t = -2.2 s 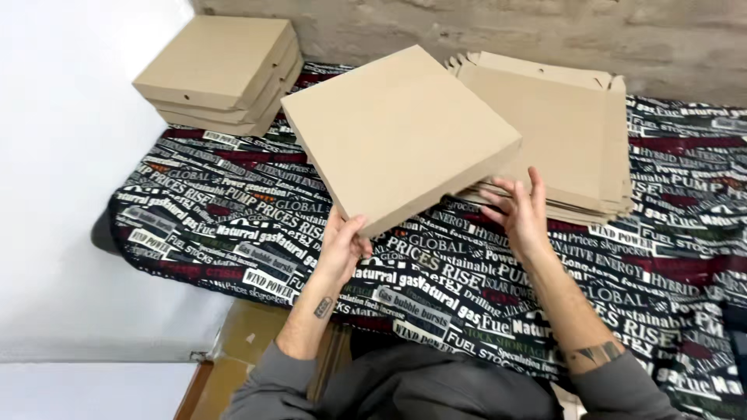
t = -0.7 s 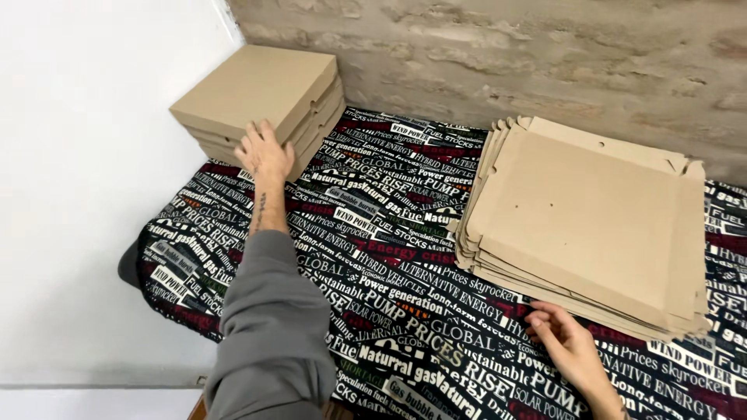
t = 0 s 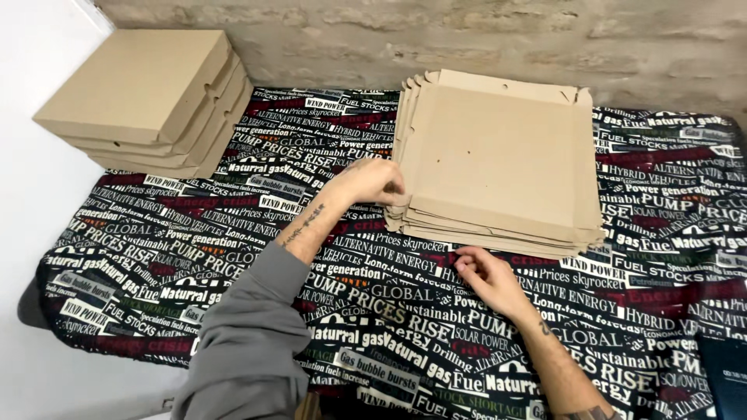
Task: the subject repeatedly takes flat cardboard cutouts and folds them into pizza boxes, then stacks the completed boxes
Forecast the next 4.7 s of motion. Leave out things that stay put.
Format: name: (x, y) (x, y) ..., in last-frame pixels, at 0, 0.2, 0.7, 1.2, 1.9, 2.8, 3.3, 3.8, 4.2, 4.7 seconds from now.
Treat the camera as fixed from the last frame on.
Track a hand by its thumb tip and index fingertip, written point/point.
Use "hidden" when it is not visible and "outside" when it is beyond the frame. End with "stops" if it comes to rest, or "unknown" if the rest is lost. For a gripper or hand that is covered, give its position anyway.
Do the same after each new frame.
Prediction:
cardboard box lid with hole: (500, 154) (502, 154) (503, 157) (499, 193) (492, 209) (490, 200) (494, 199) (495, 203) (494, 202) (461, 259)
left hand: (393, 204)/(402, 195) (392, 207)/(403, 197) (412, 178)/(414, 181) (429, 284)/(429, 275) (420, 291)/(414, 285) (425, 281)/(422, 277) (426, 279)/(422, 263) (427, 277)/(422, 268) (417, 264)/(415, 259) (351, 327)/(353, 325)
right hand: (461, 267)/(457, 253) (461, 267)/(456, 254) (466, 262)/(467, 238) (474, 260)/(475, 261) (459, 285)/(462, 287) (454, 281)/(458, 275) (460, 276)/(459, 269) (451, 281)/(451, 277) (486, 268)/(493, 252) (597, 252)/(599, 246)

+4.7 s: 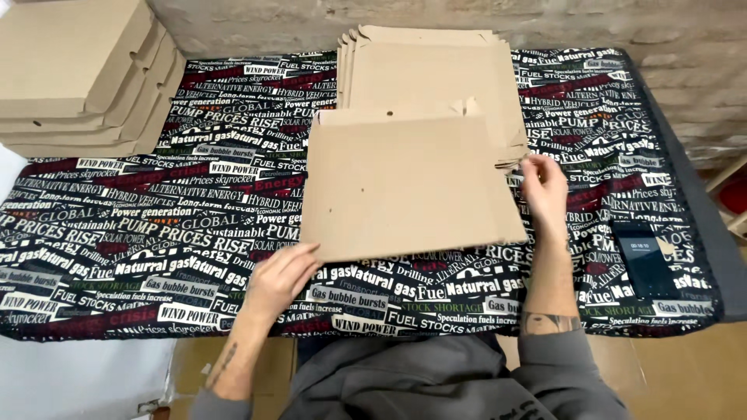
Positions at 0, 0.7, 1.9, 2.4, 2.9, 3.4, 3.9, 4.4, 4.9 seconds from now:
cardboard box lid with hole: (409, 181) (399, 268) (389, 258) (296, 235) (207, 227) (199, 220) stops
cardboard box base cutout: (432, 82) (432, 82) (432, 82) (432, 82) (400, 102) (409, 97) (401, 208) (433, 248) (424, 245)
left hand: (318, 263)/(318, 261) (297, 335)/(294, 327) (304, 331)/(292, 330) (209, 329)/(202, 329) (142, 322)/(130, 324) (150, 310)/(111, 295) (327, 269)/(330, 248) (336, 208)/(314, 179) (324, 153)/(325, 143)
right hand: (524, 163)/(526, 159) (494, 208)/(496, 200) (482, 194)/(475, 179) (483, 188)/(485, 177) (433, 163)/(433, 149) (449, 150)/(439, 139) (460, 277)/(443, 266) (495, 224)/(492, 212) (491, 183)/(492, 174)

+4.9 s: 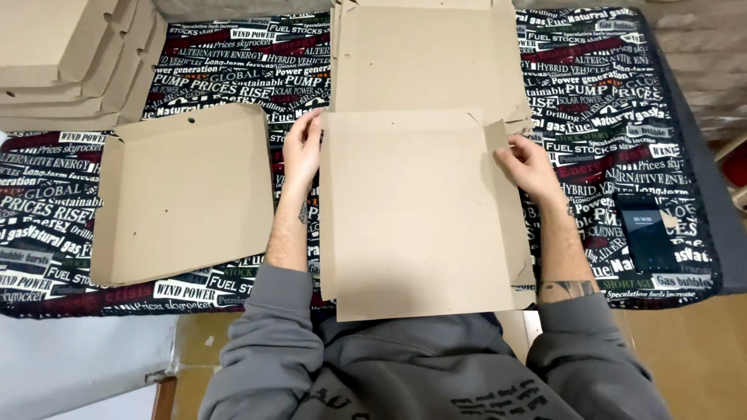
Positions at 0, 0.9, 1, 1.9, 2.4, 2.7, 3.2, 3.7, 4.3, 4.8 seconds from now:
cardboard box base cutout: (420, 212) (421, 216) (421, 218) (424, 169) (439, 130) (421, 115) (421, 116) (413, 116) (437, 165) (414, 189)
left hand: (316, 119)/(317, 108) (325, 148)/(326, 128) (327, 150)/(327, 134) (321, 141)/(305, 124) (454, 237)/(457, 227) (440, 218)/(430, 210) (441, 218)/(427, 219) (449, 227)/(434, 208) (267, 240)/(241, 231) (256, 228)/(256, 236)
right hand: (492, 151)/(493, 141) (493, 148)/(491, 142) (493, 147)/(489, 141) (517, 142)/(524, 122) (542, 123)/(554, 97) (488, 186)/(480, 132) (457, 193)/(465, 185) (459, 180)/(456, 186) (442, 258)/(438, 249) (399, 313)/(390, 268)

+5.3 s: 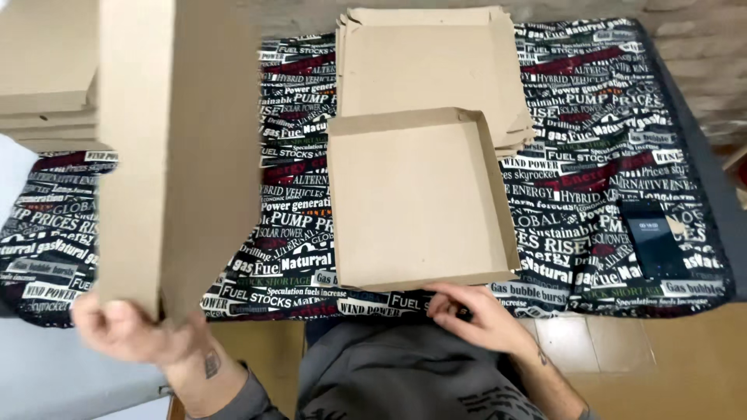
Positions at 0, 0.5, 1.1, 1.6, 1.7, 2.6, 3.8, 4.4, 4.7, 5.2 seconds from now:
cardboard box lid with hole: (181, 157) (406, 131) (487, 166) (422, 195) (416, 192) (400, 198) (393, 211) (404, 213) (395, 215) (386, 215)
cardboard box base cutout: (418, 198) (418, 198) (418, 198) (420, 201) (421, 197) (407, 203) (401, 209) hidden hidden hidden
left hand: (183, 277)/(135, 322) (174, 258)/(201, 210) (334, 246)/(333, 217) (352, 282)/(338, 273) (344, 272)/(329, 265) (342, 276)/(313, 247) (281, 136)/(288, 117) (260, 165)/(309, 139) (275, 149)/(304, 138) (275, 136)/(290, 129)
right hand: (438, 315)/(421, 290) (504, 281)/(509, 244) (561, 264)/(560, 252) (520, 240)/(516, 232) (509, 234)/(511, 226) (492, 230)/(493, 216) (497, 243)/(501, 211) (509, 244)/(506, 212) (505, 241)/(511, 205) (493, 240)/(492, 212)

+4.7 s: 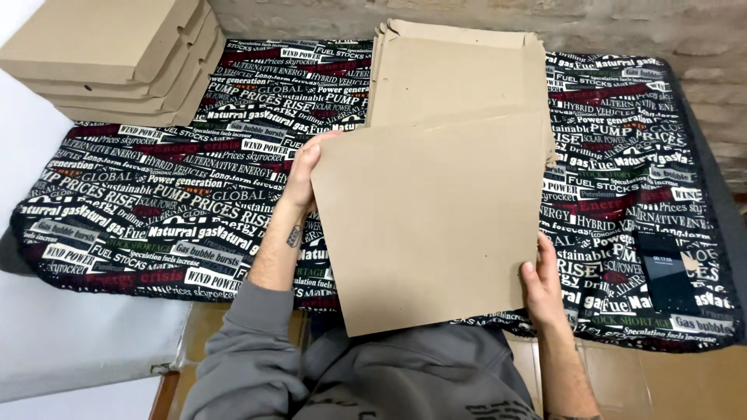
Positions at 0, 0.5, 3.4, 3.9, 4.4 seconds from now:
cardboard box lid with hole: (430, 224) (420, 223) (61, 10) outside outside
left hand: (317, 148)/(345, 140) (318, 135)/(332, 131) (150, 63)/(123, 58) (131, 67)/(116, 46) (285, 87)/(276, 61)
right hand: (528, 263)/(536, 229) (515, 261)/(516, 233) unknown

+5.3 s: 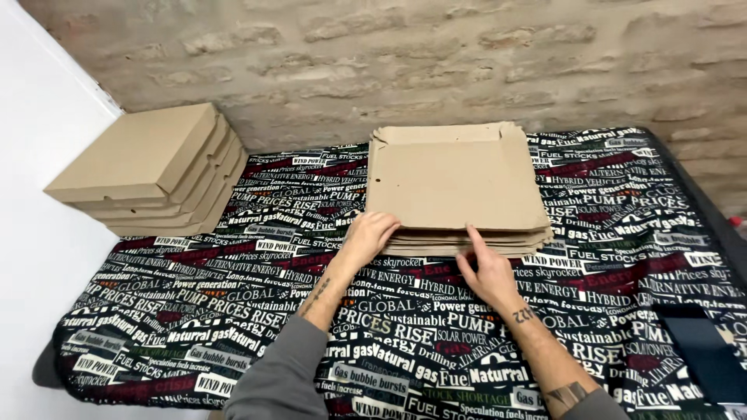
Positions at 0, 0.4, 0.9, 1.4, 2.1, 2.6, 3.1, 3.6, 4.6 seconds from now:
flat cardboard box cutout: (455, 181) (456, 198) (455, 203) (452, 200) (450, 198) (451, 197) (431, 220) (443, 208) (452, 212)
left hand: (399, 227)/(402, 226) (392, 281)/(389, 258) (388, 271)/(388, 268) (392, 264)/(390, 263) (392, 262)/(390, 261) (398, 264)/(397, 258) (365, 262)/(361, 236) (395, 272)/(388, 262) (386, 264)/(392, 254)
right hand: (458, 258)/(464, 226) (459, 258)/(460, 255) (458, 261)/(458, 257) (454, 263)/(451, 258) (455, 259)/(451, 257) (448, 260)/(444, 256) (489, 240)/(487, 245) (468, 259)/(476, 230) (449, 275)/(435, 273)

